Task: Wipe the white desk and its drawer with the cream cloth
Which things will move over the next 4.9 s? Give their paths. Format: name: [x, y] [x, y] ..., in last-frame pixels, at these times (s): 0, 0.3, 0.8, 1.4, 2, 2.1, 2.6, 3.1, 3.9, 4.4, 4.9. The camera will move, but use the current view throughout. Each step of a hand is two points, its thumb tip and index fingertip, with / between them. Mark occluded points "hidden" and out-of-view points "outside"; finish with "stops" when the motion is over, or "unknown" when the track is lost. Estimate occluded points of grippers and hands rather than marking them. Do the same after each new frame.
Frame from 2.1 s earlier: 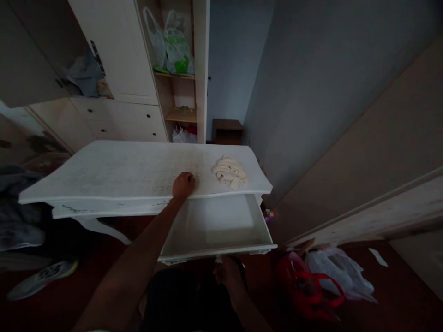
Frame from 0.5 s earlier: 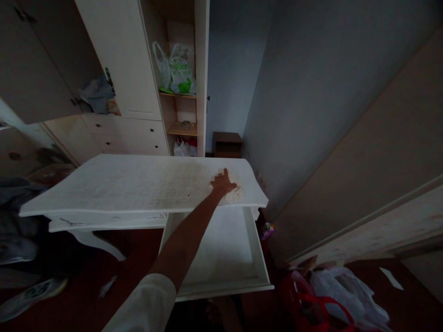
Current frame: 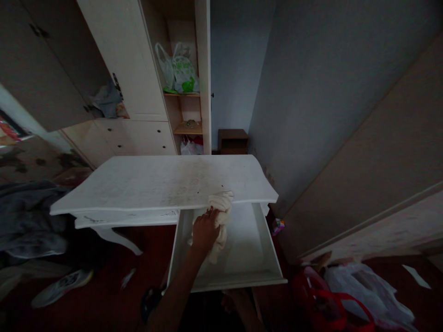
cream cloth: [217, 224] [203, 245] [201, 246] [209, 240] [254, 239] [253, 239] [255, 256] [253, 258] [214, 253] [209, 240] [205, 229]
left hand: [217, 224]/[217, 212] [204, 236]/[198, 226] [205, 238]/[202, 221] [200, 213]/[197, 206] [253, 212]/[250, 203] [254, 212]/[254, 203] [261, 250]/[268, 247] [269, 272]/[266, 266] [220, 261]/[224, 254] unknown

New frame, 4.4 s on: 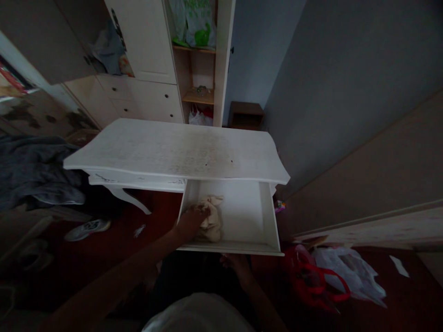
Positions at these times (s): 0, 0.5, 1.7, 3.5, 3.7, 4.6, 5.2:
cream cloth: [213, 210] [210, 199] [198, 201] [230, 193] [243, 193] [244, 222] [217, 221]

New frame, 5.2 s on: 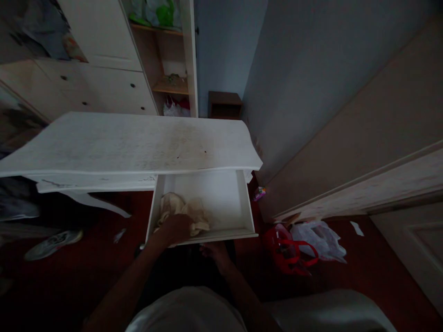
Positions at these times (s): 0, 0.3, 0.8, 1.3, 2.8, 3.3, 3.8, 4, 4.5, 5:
cream cloth: [193, 214] [178, 215] [194, 220] [222, 208] [224, 214] [208, 215] [173, 213] [171, 209] [173, 198] [181, 200]

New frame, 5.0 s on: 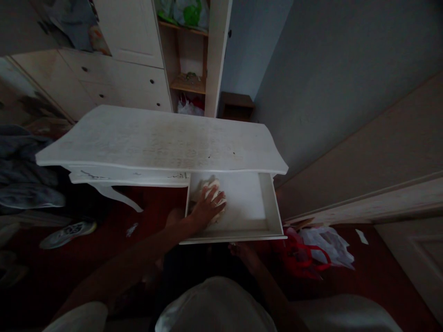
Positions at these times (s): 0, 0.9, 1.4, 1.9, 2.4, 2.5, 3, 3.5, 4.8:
cream cloth: [210, 198] [212, 208] [216, 204] [249, 196] [258, 214] [258, 214] [256, 217] [258, 213] [251, 210]
left hand: [213, 214]/[225, 205] [206, 213]/[222, 212] [205, 221]/[226, 203] [250, 217]/[261, 204] [259, 229]/[267, 227] [259, 229]/[265, 227] [260, 230]/[268, 222] [264, 227]/[267, 223] [262, 225]/[260, 228]

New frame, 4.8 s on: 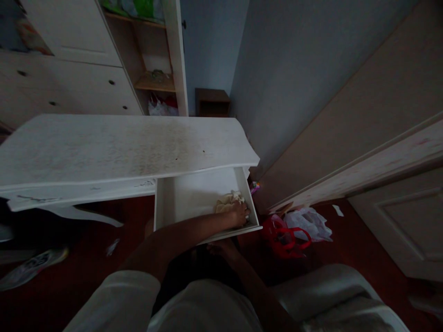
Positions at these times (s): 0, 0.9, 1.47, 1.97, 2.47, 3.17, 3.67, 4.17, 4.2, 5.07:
cream cloth: [230, 207] [215, 184] [185, 190] [189, 172] [196, 142] [175, 146] [164, 148] stops
white desk drawer: [205, 205] [205, 205] [205, 205] [205, 205] [205, 205] [205, 205] [205, 206] [203, 199] [203, 198] [200, 180]
small translucent white hook: hidden hidden hidden hidden hidden hidden [211, 240] [207, 226] [208, 224] [202, 181]
left hand: [241, 219]/[240, 223] [222, 189]/[223, 176] [190, 188]/[187, 178] unknown
right hand: [211, 242]/[209, 240] [211, 242]/[209, 242] [211, 242]/[209, 242] [212, 242]/[210, 242] [211, 241]/[209, 242] [211, 241]/[208, 244] [214, 239]/[209, 243] [210, 223]/[207, 228] [211, 221]/[207, 225] [205, 177]/[201, 182]

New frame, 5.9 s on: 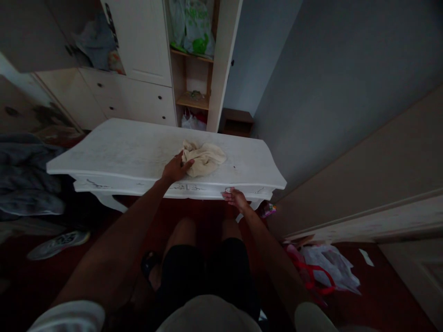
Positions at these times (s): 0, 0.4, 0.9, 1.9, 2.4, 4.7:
cream cloth: [204, 158] [204, 157] [206, 159] [191, 207] [224, 201] [191, 197]
small translucent white hook: [228, 190] [244, 181] [265, 169] stops
left hand: [192, 161]/[183, 151] [192, 160]/[185, 151] [204, 147]/[191, 151] [187, 207]/[181, 198] [224, 194]/[217, 187] [180, 188]/[182, 186]
right hand: [230, 186]/[226, 192] [245, 191]/[245, 193] [265, 166]/[266, 169] [267, 168]/[266, 170] [268, 170]/[265, 169] [269, 171]/[266, 170]

